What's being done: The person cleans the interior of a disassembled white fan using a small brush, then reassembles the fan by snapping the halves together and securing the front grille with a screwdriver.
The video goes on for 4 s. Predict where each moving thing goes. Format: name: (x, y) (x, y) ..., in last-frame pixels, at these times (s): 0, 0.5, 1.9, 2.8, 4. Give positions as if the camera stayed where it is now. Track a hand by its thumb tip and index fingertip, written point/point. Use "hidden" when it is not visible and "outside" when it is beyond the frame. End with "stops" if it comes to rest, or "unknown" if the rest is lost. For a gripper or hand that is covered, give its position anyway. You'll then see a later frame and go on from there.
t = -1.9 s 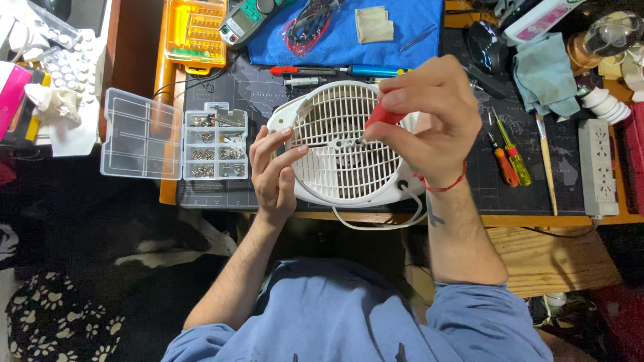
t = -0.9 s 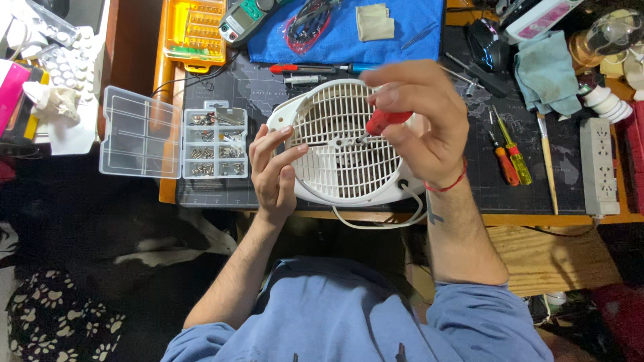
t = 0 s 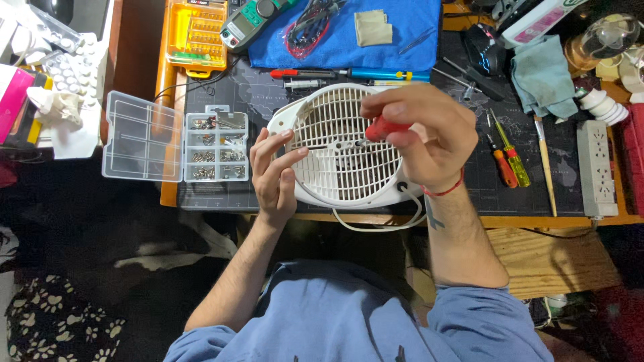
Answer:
right hand: (386, 137)/(385, 118) (371, 127)/(369, 114) (367, 145)/(383, 111) (399, 124)/(381, 100) (361, 134)/(381, 118)

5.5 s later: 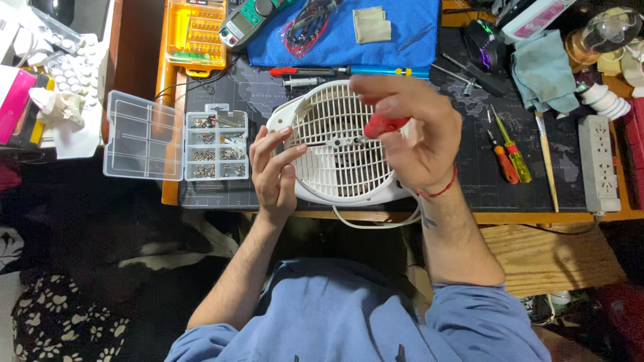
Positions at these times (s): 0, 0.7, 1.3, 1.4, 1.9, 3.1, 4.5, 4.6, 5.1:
red-handled screwdriver: (380, 124) (372, 119) (373, 122) (371, 127) (369, 124) (371, 117) stops
right hand: (398, 126)/(382, 105) (344, 136)/(372, 101) (353, 129)/(367, 98) (373, 135)/(361, 131) (365, 129)/(359, 121) (389, 119)/(369, 106) (340, 130)/(380, 90) (351, 121)/(366, 95) (349, 123)/(368, 92)

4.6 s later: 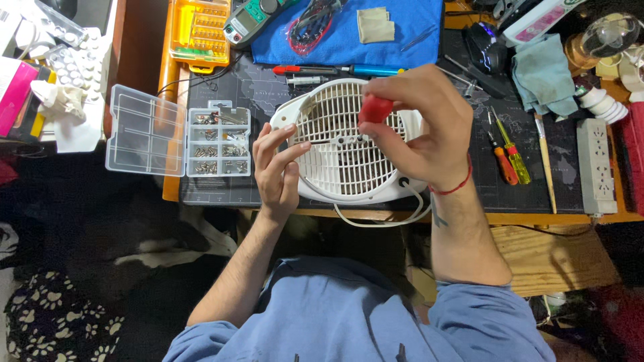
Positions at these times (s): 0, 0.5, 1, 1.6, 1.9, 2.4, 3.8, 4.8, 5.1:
red-handled screwdriver: (374, 111) (378, 110) (383, 110) (379, 109) (348, 123) (345, 123) (346, 125) (367, 121) (433, 103)
right hand: (359, 117)/(375, 92) (357, 120)/(377, 88) (364, 115)/(377, 84) (377, 118)/(399, 72) (325, 141)/(341, 99) (323, 141)/(329, 98) (329, 137)/(338, 102) (361, 128)/(368, 82) (477, 113)/(511, 75)

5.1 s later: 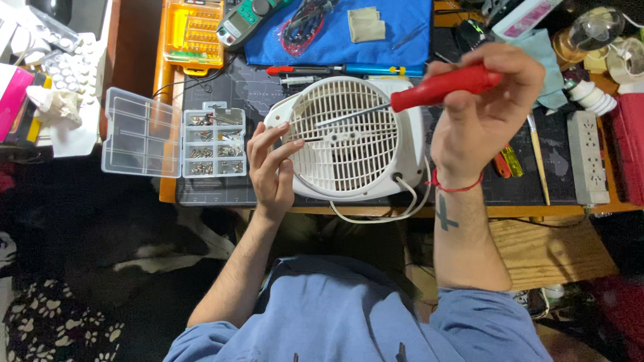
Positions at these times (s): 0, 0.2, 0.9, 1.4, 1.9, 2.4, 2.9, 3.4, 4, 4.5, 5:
red-handled screwdriver: (418, 95) (454, 100) (490, 157) (490, 154) (490, 151) (498, 157) stops
left hand: (286, 157)/(301, 143) (285, 158)/(301, 142) (357, 169)/(376, 170) (421, 183)/(436, 177) (410, 179)/(420, 178) (377, 152)/(396, 146) (417, 172)/(437, 169) (440, 180)/(448, 170) (381, 162)/(391, 155) (308, 159)/(290, 128) (289, 169)/(269, 130)
right hand: (460, 103)/(491, 65) (488, 121)/(516, 109) (492, 167)/(511, 185) (492, 163)/(508, 167) (490, 163)/(503, 169) (474, 182)/(478, 178) (486, 136)/(491, 130) (462, 116)/(463, 115) (454, 159)/(445, 153) (370, 211)/(372, 182) (355, 196)/(356, 169)

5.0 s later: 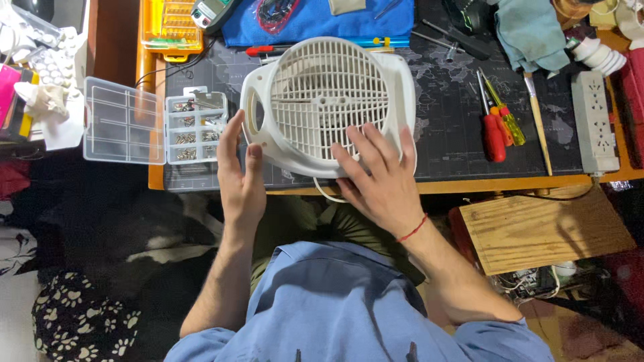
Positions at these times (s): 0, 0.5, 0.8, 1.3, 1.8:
white fan housing half with round grille: (330, 106) (337, 104) (342, 103) (360, 96) (382, 81)
left hand: (255, 147)/(239, 110) (249, 145)/(247, 113) (256, 143)/(229, 113) (291, 144)/(255, 106) (308, 149)/(259, 103)
right hand: (335, 176)/(330, 146) (331, 172)/(330, 146) (333, 177)/(352, 140) (352, 167)/(403, 126) (371, 157)/(438, 119)

